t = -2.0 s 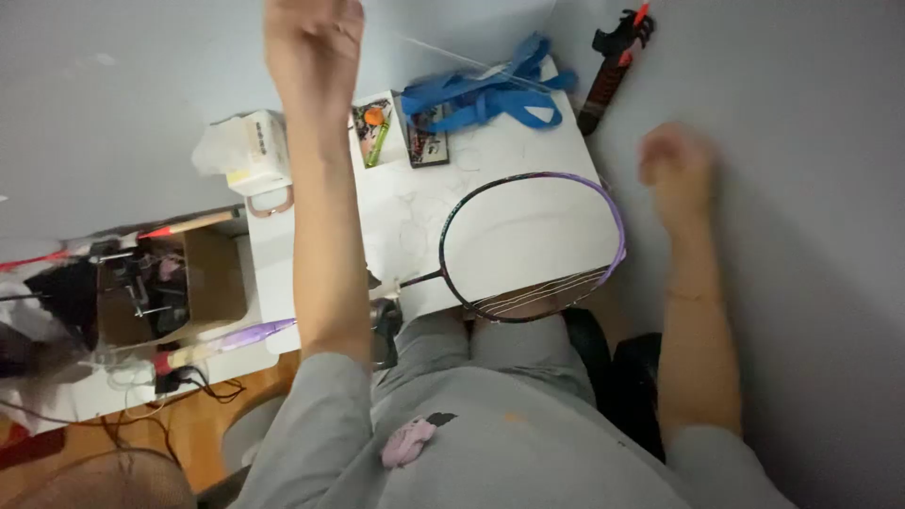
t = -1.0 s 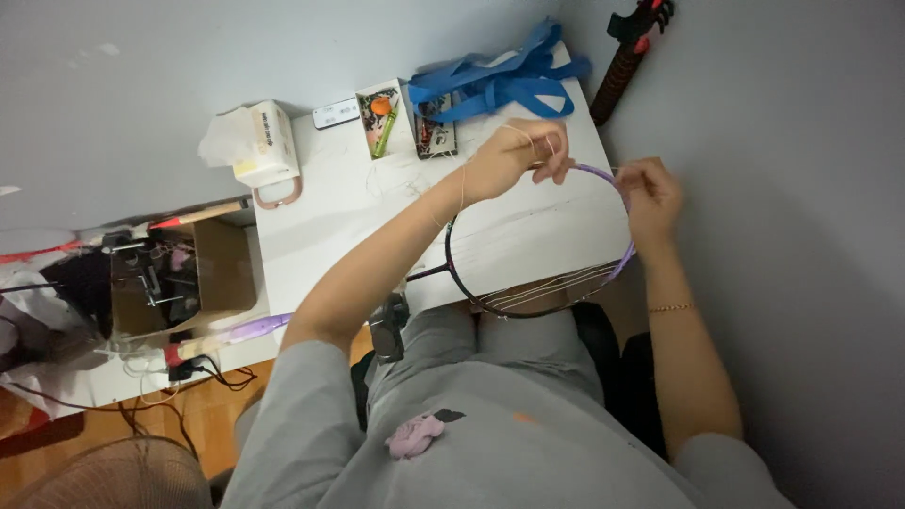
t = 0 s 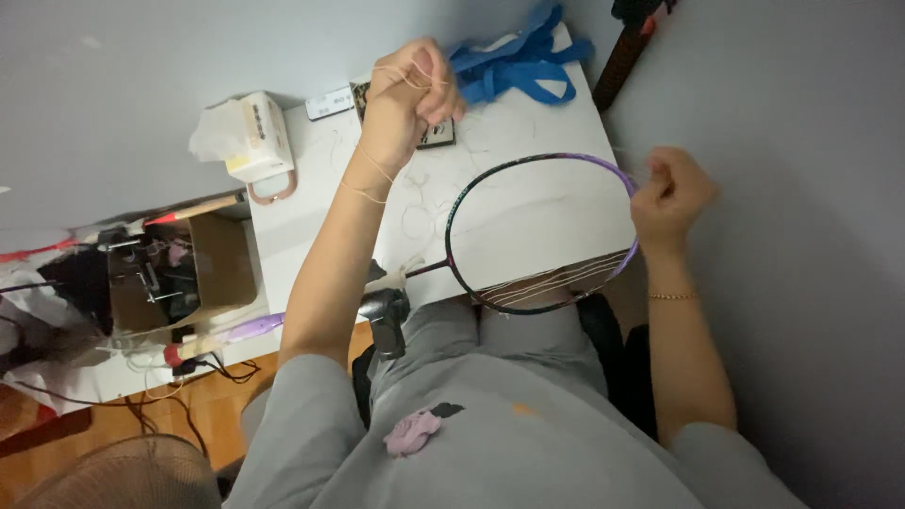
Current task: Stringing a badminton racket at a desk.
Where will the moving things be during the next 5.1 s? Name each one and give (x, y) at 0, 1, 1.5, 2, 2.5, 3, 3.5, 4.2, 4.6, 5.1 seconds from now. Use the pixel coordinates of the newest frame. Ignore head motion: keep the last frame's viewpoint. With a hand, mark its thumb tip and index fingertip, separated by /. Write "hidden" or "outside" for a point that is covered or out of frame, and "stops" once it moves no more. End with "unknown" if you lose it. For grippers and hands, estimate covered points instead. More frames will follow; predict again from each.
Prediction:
thin white racket string: (403, 88) (467, 188) (474, 179) (449, 187) (450, 211) (457, 212) (473, 189) (477, 168) (535, 162) (580, 34)
left hand: (439, 74)/(435, 83) (445, 244)/(451, 232) (470, 245)/(465, 229) (456, 237)/(458, 235) (466, 236)/(460, 226) (451, 237)/(459, 217) (450, 228)/(460, 224) (453, 197)/(465, 182) (514, 177)/(534, 159) (535, 30)/(557, 7)
right hand: (655, 158)/(646, 171) (684, 139)/(677, 152) (694, 151)/(685, 164) (553, 202)/(549, 190) (469, 225)/(470, 233) (576, 169)/(575, 163) (609, 178)/(622, 169) (638, 155)/(636, 158) (681, 94)/(675, 104) (642, 30)/outside

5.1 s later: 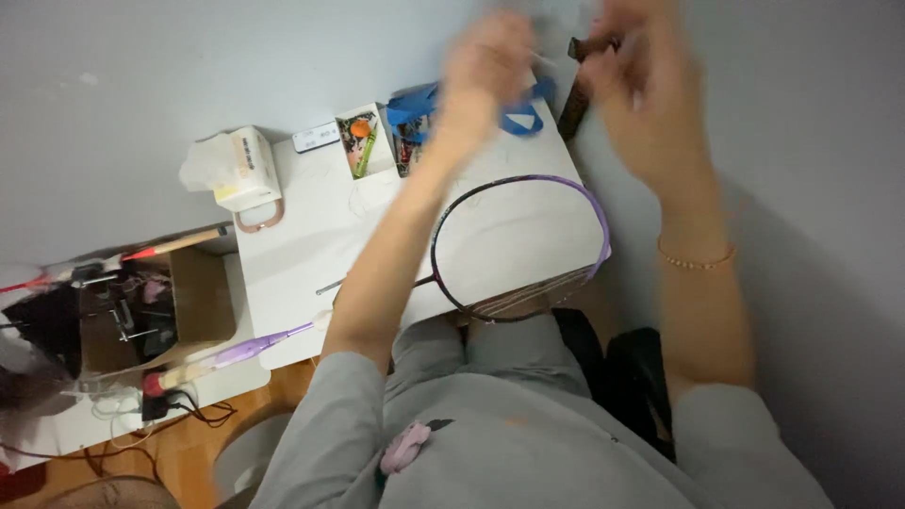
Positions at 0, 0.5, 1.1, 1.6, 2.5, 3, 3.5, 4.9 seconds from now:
thin white racket string: (544, 59) (431, 202) (436, 240) (446, 225) (414, 238) (393, 270) (356, 282) (367, 217)
left hand: (506, 58)/(525, 38) (418, 179)/(414, 165) (435, 258)/(436, 258) (428, 265)/(429, 251) (359, 221)/(374, 240) (381, 257)/(391, 234) (239, 289)/(275, 295) (337, 217)/(307, 162)
right hand: (595, 54)/(604, 28) (493, 228)/(494, 221) (452, 253)/(459, 251) (493, 240)/(497, 238) (432, 256)/(436, 245) (373, 317)/(361, 310) (414, 252)/(411, 246) (367, 172)/(373, 185)

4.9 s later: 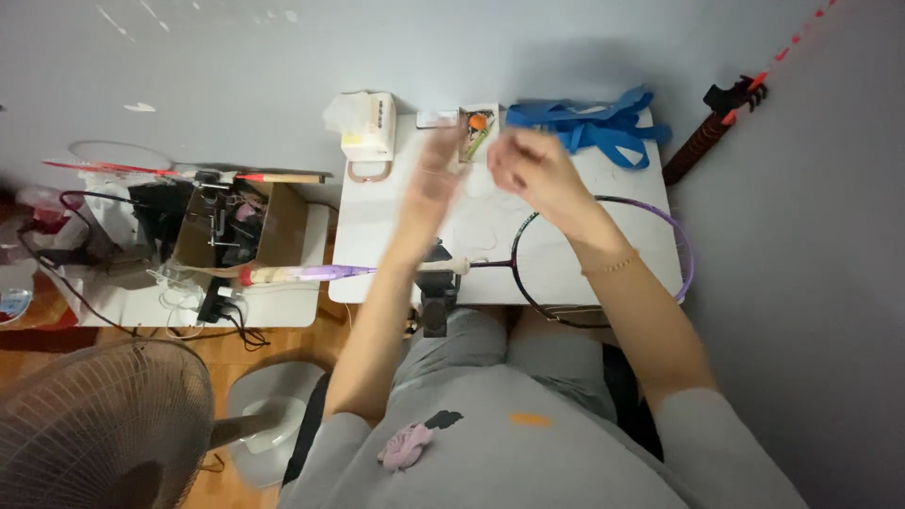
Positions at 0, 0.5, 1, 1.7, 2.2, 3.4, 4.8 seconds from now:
thin white racket string: (478, 191) (464, 197) (489, 203) (481, 207) (501, 217) (510, 215) (524, 217)
left hand: (457, 180)/(447, 126) (387, 141)/(417, 137) (482, 227)/(484, 231) (492, 225)/(486, 197) (476, 211)/(489, 213) (476, 206)/(488, 219) (484, 214)/(496, 226)
right hand: (493, 152)/(492, 165) (471, 214)/(473, 229) (468, 138)/(456, 148) (478, 193)/(475, 199) (511, 245)/(514, 240) (673, 227)/(684, 221) (698, 281)/(686, 284)

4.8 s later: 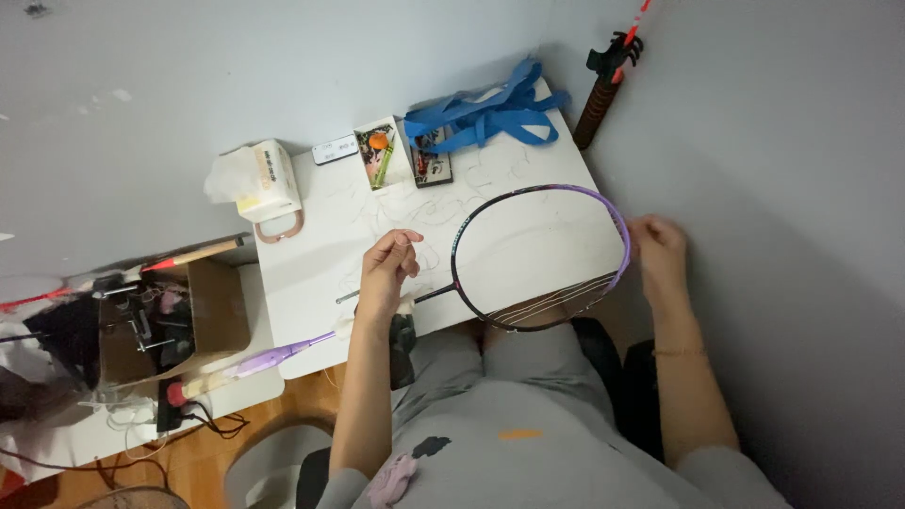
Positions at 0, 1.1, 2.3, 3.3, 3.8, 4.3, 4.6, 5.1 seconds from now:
thin white racket string: (445, 219) (620, 204) (615, 213) (611, 210) (614, 209) (606, 207) (605, 210) (609, 217)
left hand: (402, 233)/(420, 240) (600, 224)/(613, 189) (605, 216)/(610, 203) (599, 213)/(603, 189) (597, 202)/(605, 195) (599, 210)/(595, 200) (601, 221)/(579, 212) (601, 231)/(580, 218)
right hand: (633, 222)/(624, 229) (681, 192)/(660, 201) (622, 219)/(629, 215) (617, 220)/(623, 215) (622, 212)/(626, 209) (607, 217)/(610, 208) (613, 219)/(613, 214) (617, 221)/(632, 207)

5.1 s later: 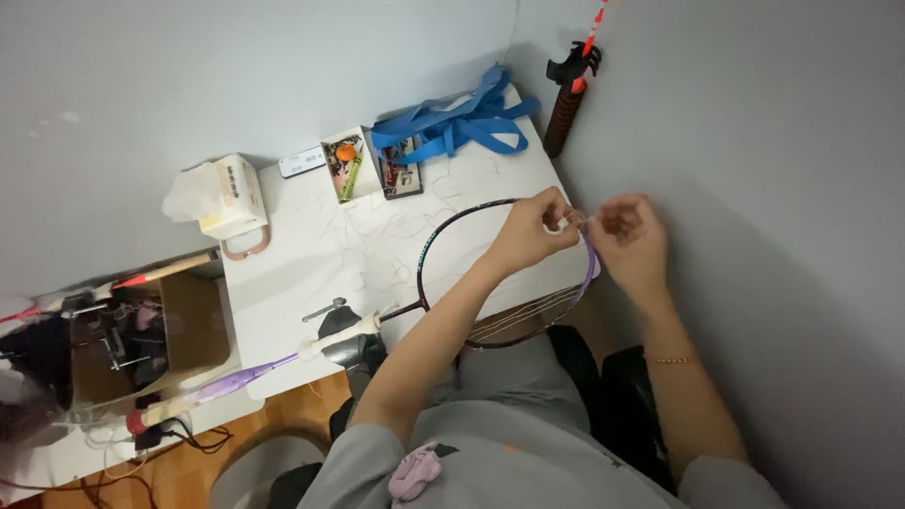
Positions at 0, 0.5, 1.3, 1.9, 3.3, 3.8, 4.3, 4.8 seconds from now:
thin white racket string: (583, 218) (578, 216) (573, 215) (572, 211) (553, 204) (454, 223) (381, 253) (384, 244)
left hand: (575, 232)/(553, 220) (574, 230)/(553, 218) (565, 215)/(542, 211) (571, 216)/(548, 212) (491, 159)/(508, 166) (443, 207)/(402, 139) (329, 236)/(348, 225) (342, 249)/(344, 231)
right hand: (591, 222)/(605, 207) (583, 226)/(587, 222) (581, 231)/(583, 226) (580, 220)/(580, 218) (618, 202)/(617, 219) (596, 216)/(611, 202) (417, 275)/(418, 254) (367, 221)/(376, 238)

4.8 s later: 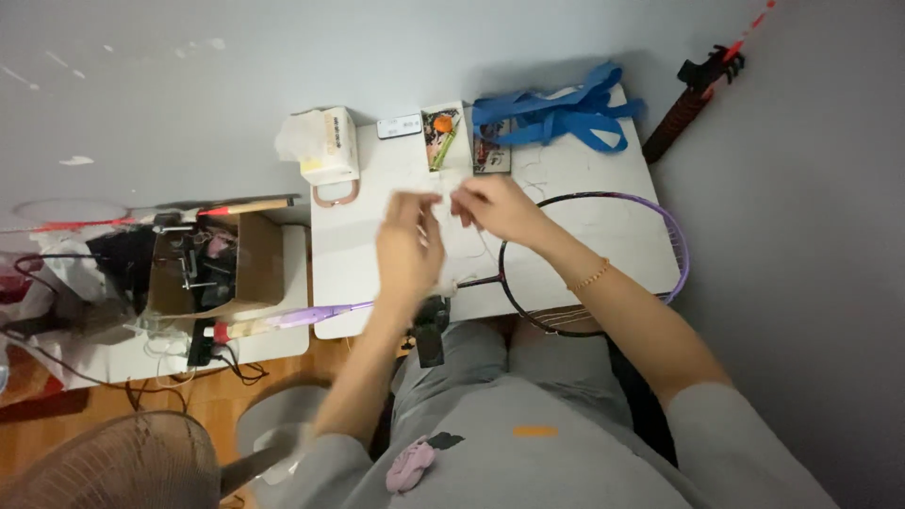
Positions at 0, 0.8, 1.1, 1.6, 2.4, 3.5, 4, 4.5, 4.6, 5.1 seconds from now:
thin white racket string: (467, 219) (420, 188) (445, 198) (430, 208) (427, 215) (419, 213) (461, 210) (447, 202) (450, 209) (450, 210)
left hand: (428, 215)/(435, 198) (338, 91)/(361, 96) (430, 192)/(404, 173) (374, 143)/(403, 156) (235, 111)/(278, 131) (328, 164)/(353, 181) (472, 247)/(485, 244) (466, 246)/(484, 208) (468, 252)/(474, 258) (470, 263)/(481, 235)
right hand: (454, 194)/(457, 213) (456, 224)/(459, 234) (440, 152)/(440, 170) (398, 125)/(386, 81) (456, 251)/(462, 258) (435, 177)/(433, 163) (465, 93)/(464, 121) (528, 62)/(512, 108) (485, 71)/(471, 106) (476, 111)/(497, 135)

